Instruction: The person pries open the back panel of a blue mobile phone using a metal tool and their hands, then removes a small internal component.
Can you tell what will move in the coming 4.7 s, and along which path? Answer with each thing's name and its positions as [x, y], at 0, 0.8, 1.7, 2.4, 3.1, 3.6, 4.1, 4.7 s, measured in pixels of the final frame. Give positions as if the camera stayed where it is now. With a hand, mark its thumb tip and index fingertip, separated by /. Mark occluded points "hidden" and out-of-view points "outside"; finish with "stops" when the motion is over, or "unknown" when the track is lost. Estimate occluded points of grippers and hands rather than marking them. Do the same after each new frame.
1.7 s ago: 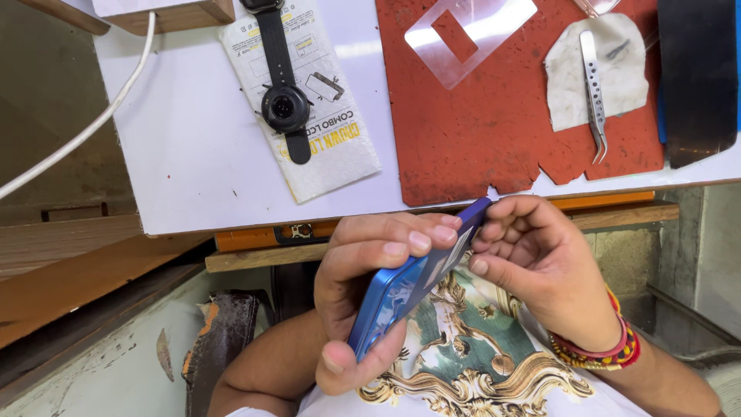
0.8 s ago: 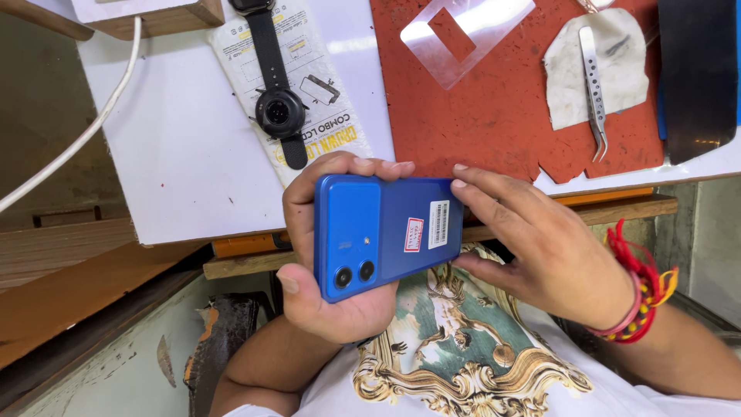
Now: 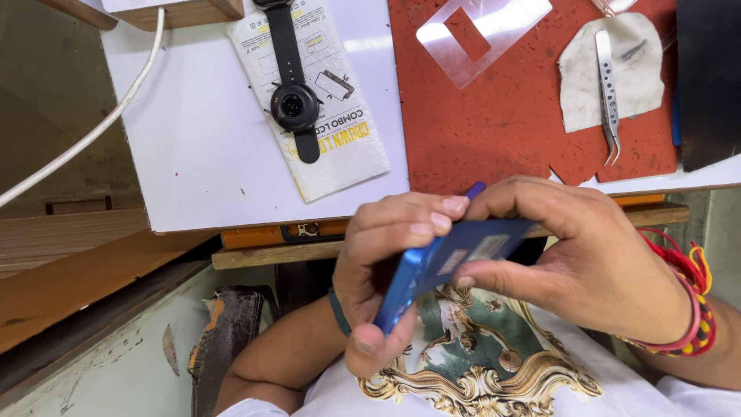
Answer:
blue mobile phone: [446, 255] [443, 262] [474, 282] [479, 300] [460, 276] [461, 282] [463, 263] [488, 256]
left hand: [351, 328]/[418, 228] [348, 285]/[432, 219] [350, 221]/[449, 193] [366, 253]/[459, 219] [398, 208]/[460, 181] [462, 257]/[446, 158] [470, 357]/[459, 216] [480, 324]/[496, 213]
right hand: [468, 290]/[479, 232] [470, 259]/[470, 245] [485, 260]/[494, 255] [488, 263]/[493, 278] [473, 321]/[472, 228] [479, 314]/[472, 269] [482, 293]/[503, 217] [513, 264]/[552, 209]

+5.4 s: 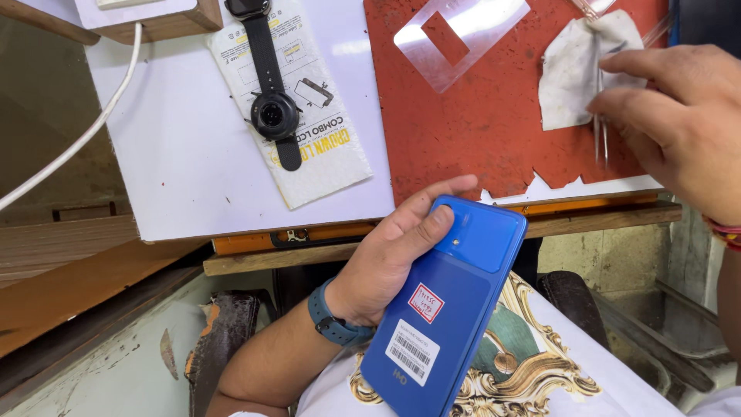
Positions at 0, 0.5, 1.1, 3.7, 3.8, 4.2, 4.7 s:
blue mobile phone: [443, 307] [439, 301] [445, 287] [356, 104] [331, 100] [353, 125] [409, 169]
curved metal tweezers: [601, 102] [644, 274] [621, 265] [563, 98] stops
blue silicone mat: [676, 25] [676, 25] [676, 25] hidden hidden [708, 97] [708, 97]
black tempered glass screen protector: [710, 23] [710, 23] [710, 23] hidden hidden [695, 91] [695, 91]
orange drawer with wooden front: [445, 237] [445, 237] [445, 237] [445, 237] [445, 237] [439, 239] [430, 281]
left hand: [443, 210]/[473, 185] [451, 213]/[468, 177] [460, 214]/[453, 164] [378, 187]/[353, 117] [356, 171]/[322, 100] [369, 194]/[343, 126] [414, 219]/[413, 163]
right hand: [636, 122]/[608, 104] [592, 274]/[610, 247] [570, 260]/[577, 238] unknown

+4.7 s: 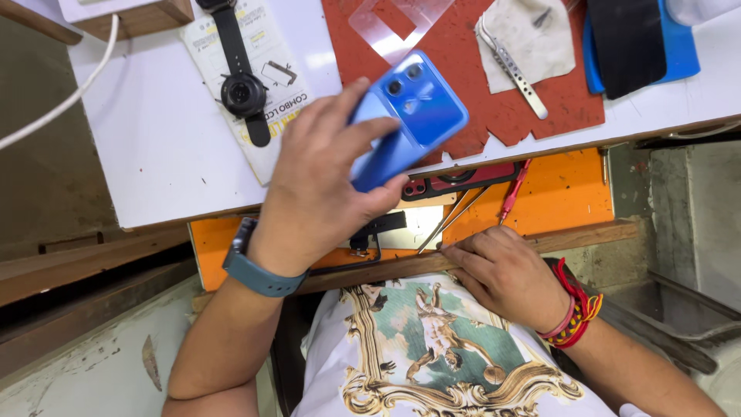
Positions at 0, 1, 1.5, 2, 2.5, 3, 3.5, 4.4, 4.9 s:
blue mobile phone: [388, 133] [390, 143] [394, 134] [392, 135] [391, 136] [391, 136] [392, 122] stops
blue silicone mat: [643, 46] outside outside outside outside outside [584, 15] outside outside
black tempered glass screen protector: [628, 44] outside outside outside outside outside outside outside outside
orange drawer with wooden front: [423, 261] [417, 245] stops
left hand: [397, 184]/[390, 125] [411, 196]/[416, 146] [415, 186]/[421, 139] [415, 186]/[420, 140] [416, 186]/[420, 139] [415, 182]/[415, 136] [405, 164]/[413, 123] [400, 156]/[424, 124] [398, 155]/[425, 120]
right hand: [456, 275]/[444, 248] [577, 60]/[631, 1] [679, 7]/outside unknown

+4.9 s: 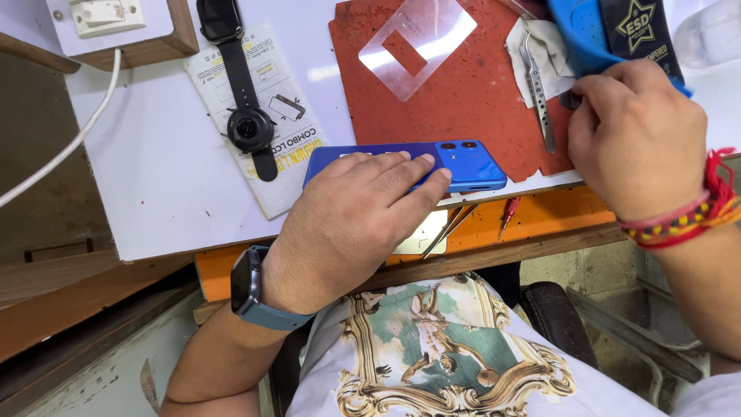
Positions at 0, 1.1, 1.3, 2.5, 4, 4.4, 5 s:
blue mobile phone: [405, 167] [414, 164] [415, 167] [411, 168] [401, 170] [466, 157] [489, 154]
blue silicone mat: [602, 35] [605, 73] stops
black tempered glass screen protector: [640, 35] [665, 46] stops
white cleaning cloth: [541, 63] [525, 97] stops
thin metal pry tool: [570, 101] [577, 149] [630, 128] [512, 192] [492, 205] [569, 171] [590, 167]
left hand: [412, 204]/[440, 171] [424, 202]/[450, 168] [427, 206]/[450, 173] [437, 207]/[451, 173] [438, 216]/[457, 141] [486, 199]/[499, 123] [522, 184]/[519, 169]
right hand: [593, 118]/[588, 110] [611, 146]/[602, 124] [628, 138]/[618, 114] [540, 206]/[521, 183] [503, 214]/[491, 218] [562, 181]/[563, 177] [583, 184]/[603, 173]

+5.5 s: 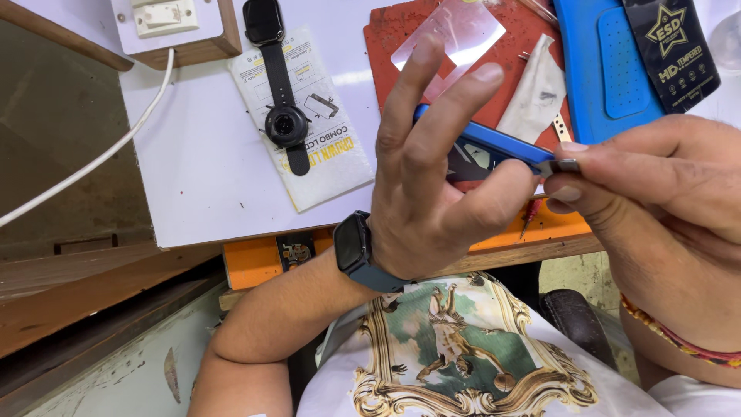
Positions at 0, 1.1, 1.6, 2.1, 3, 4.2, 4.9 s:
blue mobile phone: [480, 145] [474, 146] [473, 146] [463, 155] [448, 145] [415, 147] [412, 161]
thin metal pry tool: [560, 167] [547, 165] [546, 171] [539, 182] [526, 175] [488, 162] [484, 179]
left hand: [512, 159]/[516, 167] [511, 157]/[502, 144] [506, 159]/[495, 150] [509, 174]/[481, 174] [504, 178]/[469, 174] [466, 164]/[431, 161] [462, 172]/[427, 181]
right hand: [560, 176]/[573, 156] [536, 176]/[561, 163] [534, 180]/[563, 161] [533, 189]/[543, 171] [513, 186]/[528, 173] [495, 166]/[499, 148] [526, 169]/[491, 161]

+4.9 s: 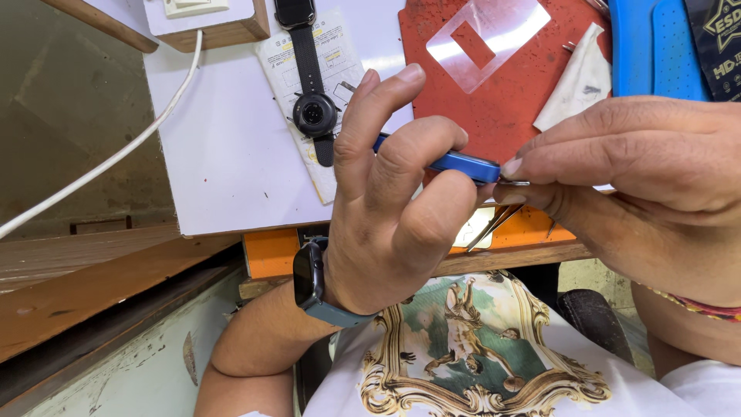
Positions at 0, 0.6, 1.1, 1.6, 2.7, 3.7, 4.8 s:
blue mobile phone: [440, 160] [445, 145] [456, 162] [452, 160] [461, 139] [454, 156] [460, 160]
thin metal pry tool: [513, 182] [523, 176] [531, 187] [524, 184] [481, 151] [480, 167] [465, 183]
left hand: [490, 173]/[459, 183] [494, 169]/[472, 161] [479, 172]/[481, 184] [478, 173]/[476, 182] [479, 149]/[412, 153] [481, 168]/[410, 171] [473, 169]/[418, 181]
right hand: [558, 173]/[524, 163] [525, 176]/[546, 158] [532, 190]/[542, 170] [528, 191]/[532, 165] [505, 158]/[497, 139] [532, 157]/[485, 146] [511, 196]/[477, 166]

